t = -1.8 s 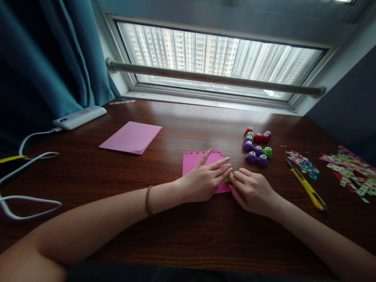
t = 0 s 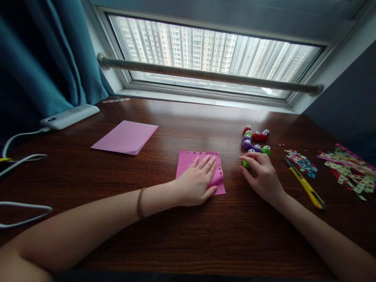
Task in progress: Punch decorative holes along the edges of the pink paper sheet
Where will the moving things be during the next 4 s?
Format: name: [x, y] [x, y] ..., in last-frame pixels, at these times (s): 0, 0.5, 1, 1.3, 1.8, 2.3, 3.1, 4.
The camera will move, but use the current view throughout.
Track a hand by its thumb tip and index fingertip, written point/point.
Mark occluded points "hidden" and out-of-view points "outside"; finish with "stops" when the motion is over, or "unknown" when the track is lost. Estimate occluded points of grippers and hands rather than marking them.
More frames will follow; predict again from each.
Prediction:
tiny pink paper cutout: hidden [226, 181] [225, 183] [226, 184] [299, 139] hidden hidden hidden
right hand: [243, 168]/[240, 159] [232, 187]/[228, 187] [228, 184]/[226, 182] [229, 183]/[230, 186] [300, 140]/[300, 138] unknown

